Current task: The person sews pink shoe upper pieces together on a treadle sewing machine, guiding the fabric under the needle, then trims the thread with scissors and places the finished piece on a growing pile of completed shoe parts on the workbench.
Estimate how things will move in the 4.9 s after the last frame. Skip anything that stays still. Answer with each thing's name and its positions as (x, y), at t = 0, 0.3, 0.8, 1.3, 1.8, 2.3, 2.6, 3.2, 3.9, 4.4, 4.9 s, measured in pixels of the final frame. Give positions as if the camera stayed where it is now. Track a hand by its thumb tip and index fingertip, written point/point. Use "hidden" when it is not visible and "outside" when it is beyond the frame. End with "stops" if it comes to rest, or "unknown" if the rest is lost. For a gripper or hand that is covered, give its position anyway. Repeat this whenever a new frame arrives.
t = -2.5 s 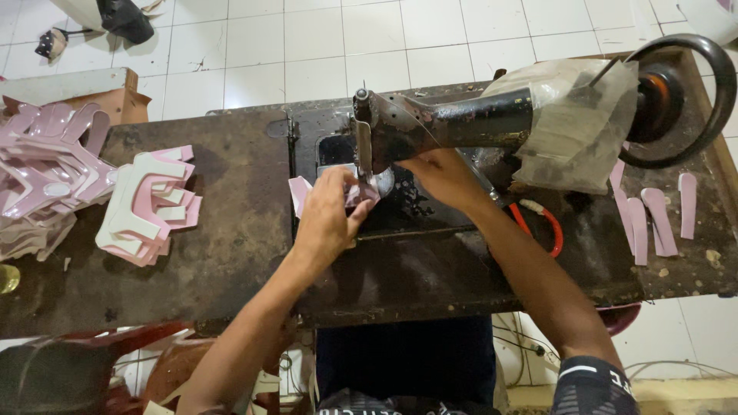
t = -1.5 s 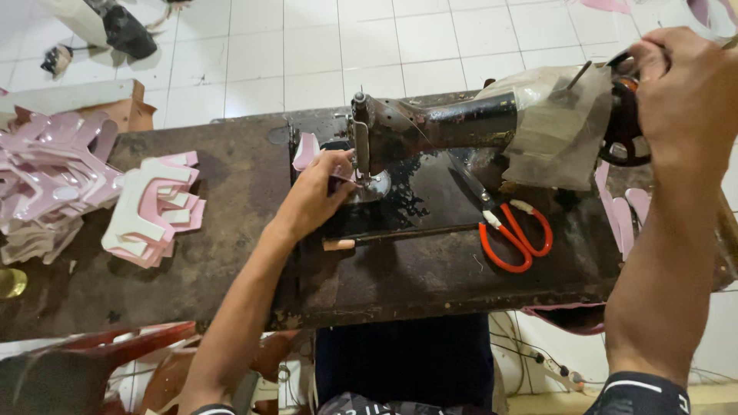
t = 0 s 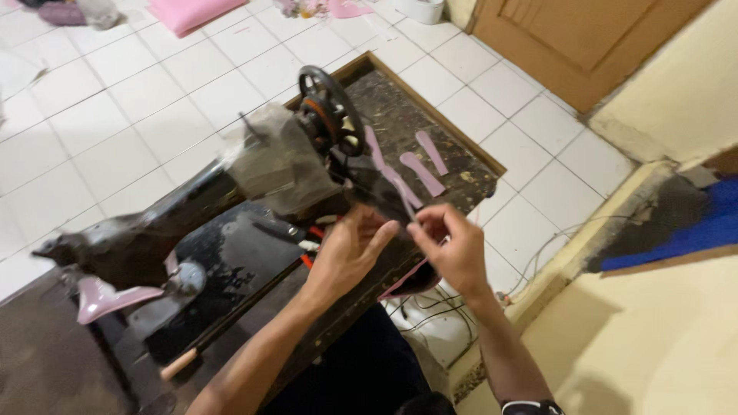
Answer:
pink shoe upper piece: (113, 300) (113, 300) (113, 300) (113, 300) (174, 329) (151, 300) (155, 298) (142, 298) (149, 293) (145, 295) (141, 287)
pink strip with white backing: (407, 207) (332, 273) (286, 322) (282, 288) stops
small white oval patch: hidden (332, 249) (253, 307) (202, 299) (70, 225) (169, 294) (151, 302) hidden hidden hidden hidden
left hand: (389, 230)/(379, 220) (325, 266)/(322, 259) (261, 320)/(261, 317) (176, 349)/(169, 341) (147, 338)/(131, 324) (147, 341)/(136, 324) (149, 345)/(141, 329) (140, 340)/(128, 304) (142, 331)/(141, 318) (118, 337)/(121, 315) (121, 332)/(123, 312)
right hand: (411, 231)/(417, 220) (338, 271)/(341, 251) (266, 328)/(262, 315) (219, 291)/(213, 282) (79, 222)/(75, 224) (174, 285)/(180, 283) (164, 291)/(173, 282) (172, 223)/(178, 207) (234, 292)/(220, 282) (116, 244)/(107, 238) (198, 254)/(199, 249)

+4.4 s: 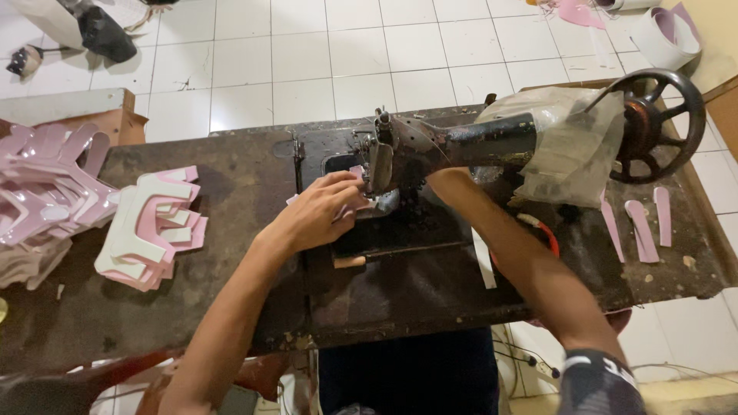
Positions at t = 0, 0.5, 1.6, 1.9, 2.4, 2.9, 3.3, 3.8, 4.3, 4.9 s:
pink shoe upper piece: (352, 190) (354, 181) (405, 214) (384, 203) (354, 168) (338, 165) (355, 195) (389, 218) (395, 223) (401, 221)
left hand: (352, 217)/(362, 201) (357, 215)/(365, 200) (368, 207)/(356, 188) (377, 223)/(364, 187) (371, 207)/(360, 198) (365, 207)/(366, 184) (382, 232)/(369, 207) (421, 243)/(393, 212) (372, 209)/(352, 205) (365, 215)/(351, 219)
right hand: (409, 145)/(397, 135) (412, 183)/(413, 179) (409, 175)/(405, 178) (410, 177)/(409, 182) (410, 180)/(407, 181) (408, 178)/(403, 176) (408, 179)/(405, 179) (549, 172)/(542, 164) (665, 111)/(669, 101) (404, 150)/(391, 137)

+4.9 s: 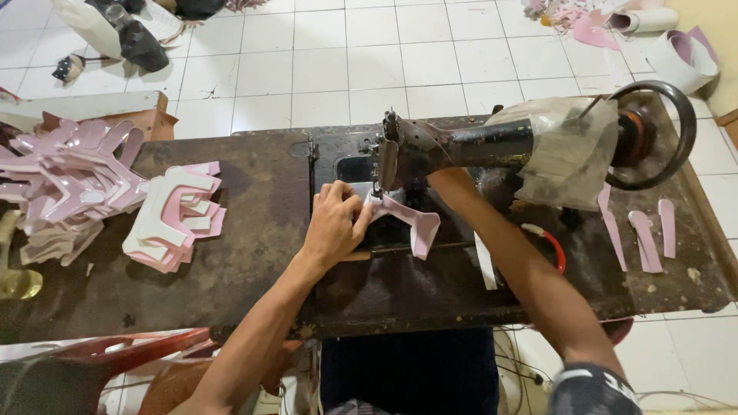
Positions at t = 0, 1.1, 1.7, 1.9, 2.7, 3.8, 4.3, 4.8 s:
pink shoe upper piece: (406, 217) (355, 221) (335, 203) (332, 196) (339, 189) (343, 179) (342, 166) (344, 162)
pink strip with white backing: (485, 262) (485, 262) (433, 216) (409, 201) (407, 191) (407, 192) (405, 196) (396, 193)
small white oval patch: hidden (324, 211) (319, 194) (318, 186) (323, 178) (331, 167) (340, 155) (340, 152)
left hand: (371, 208)/(359, 211) (324, 218)/(307, 217) (379, 229)/(370, 218) (376, 229)/(371, 216) (373, 225)/(371, 209) (369, 223)/(376, 200) (366, 215)/(366, 202) (367, 208)/(367, 199)
right hand: (410, 148)/(399, 137) (546, 232)/(567, 232) (440, 217)/(442, 205) (410, 199)/(406, 198) (396, 193)/(398, 197) (658, 141)/(675, 126) (406, 142)/(399, 123) (406, 202)/(401, 193)

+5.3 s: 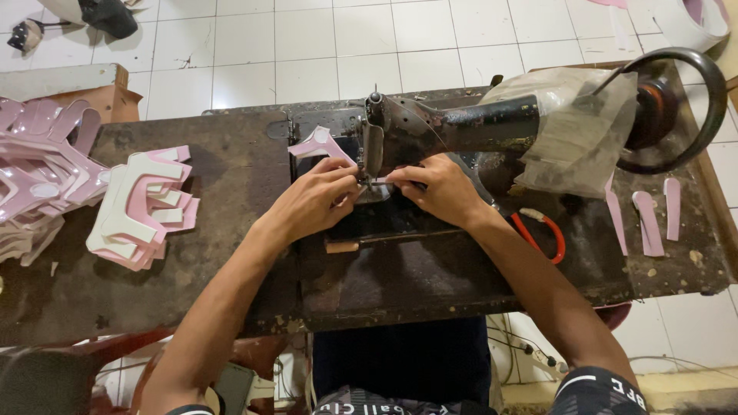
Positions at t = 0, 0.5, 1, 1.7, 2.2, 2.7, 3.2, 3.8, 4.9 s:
pink shoe upper piece: (327, 146) (367, 200) (370, 203) (371, 202) (374, 198) (374, 196) (403, 212) (401, 212) (407, 200)
pink strip with white backing: (379, 180) (361, 217) (343, 254) (339, 253) (342, 246) (343, 245) (335, 188) (357, 186) hidden
small white oval patch: (321, 135) hidden hidden hidden hidden hidden hidden (412, 233) hidden
left hand: (353, 199)/(352, 191) (357, 197)/(353, 187) (353, 222)/(360, 203) (353, 216)/(360, 196) (356, 204)/(356, 194) (358, 203)/(358, 193) (377, 222)/(379, 210) (359, 189)/(356, 178) (362, 199)/(355, 191)
right hand: (402, 188)/(391, 180) (394, 147)/(397, 99) (395, 136)/(402, 96) (405, 157)/(400, 142) (403, 152)/(398, 140) (402, 154)/(397, 142) (401, 152)/(399, 145) (399, 152)/(394, 132) (405, 156)/(403, 152)

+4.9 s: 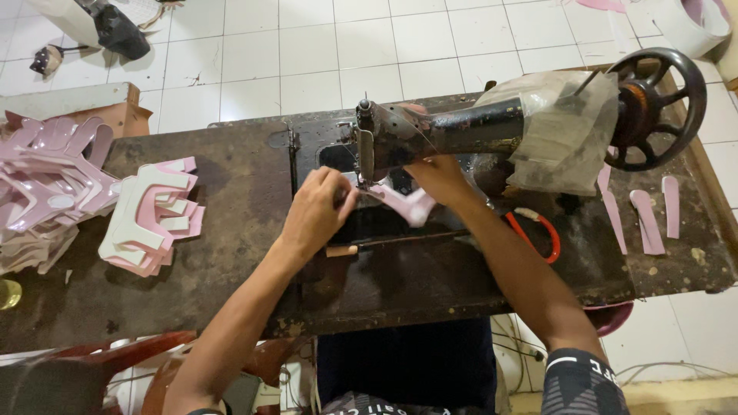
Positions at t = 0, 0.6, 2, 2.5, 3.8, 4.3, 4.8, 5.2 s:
pink shoe upper piece: (401, 202) (351, 176) (378, 121) (357, 123) (307, 261) (372, 242) (372, 223) (370, 213)
pink strip with white backing: hidden (367, 217) hidden hidden (366, 195) (367, 200) (368, 200) hidden
left hand: (358, 201)/(350, 194) (361, 210)/(352, 177) (361, 200)/(355, 172) (361, 192)/(359, 174) (378, 226)/(365, 207) (365, 236)/(367, 209) (367, 220)/(362, 193) (363, 208)/(359, 186)
right hand: (399, 160)/(398, 157) (390, 205)/(380, 196) (398, 156)/(393, 135) (395, 163)/(393, 164) (396, 166)/(400, 174) (394, 209)/(381, 199) stops

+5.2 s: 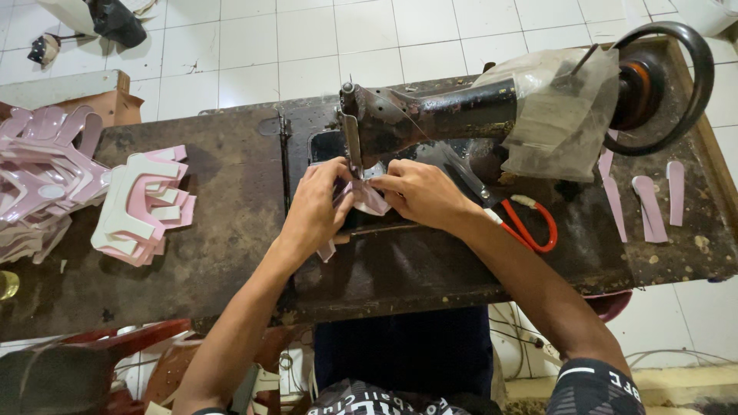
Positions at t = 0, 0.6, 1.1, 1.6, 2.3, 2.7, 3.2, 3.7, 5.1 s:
pink shoe upper piece: (360, 202) (356, 194) (313, 166) (310, 148) stops
black sewing machine handwheel: (657, 89) (657, 89) (657, 89) (651, 85) hidden hidden (636, 107) stops
pink shoe upper piece: hidden hidden hidden hidden (100, 217) (238, 281) (342, 285) (317, 268) (378, 235)
left hand: (352, 196)/(347, 174) (379, 203)/(350, 181) (359, 196)/(339, 168) (348, 185)/(340, 161) (103, 189)/(78, 177) (204, 268)/(183, 249) (280, 278)/(305, 261) (289, 290)/(247, 271) (343, 244)/(345, 227)
right hand: (386, 193)/(372, 183) (389, 192)/(372, 184) (395, 192)/(380, 183) (655, 74)/(678, 42) (358, 251)/(361, 222) (235, 290)/(228, 245) (317, 237)/(316, 241) (343, 252)/(339, 230) (357, 211)/(370, 198)

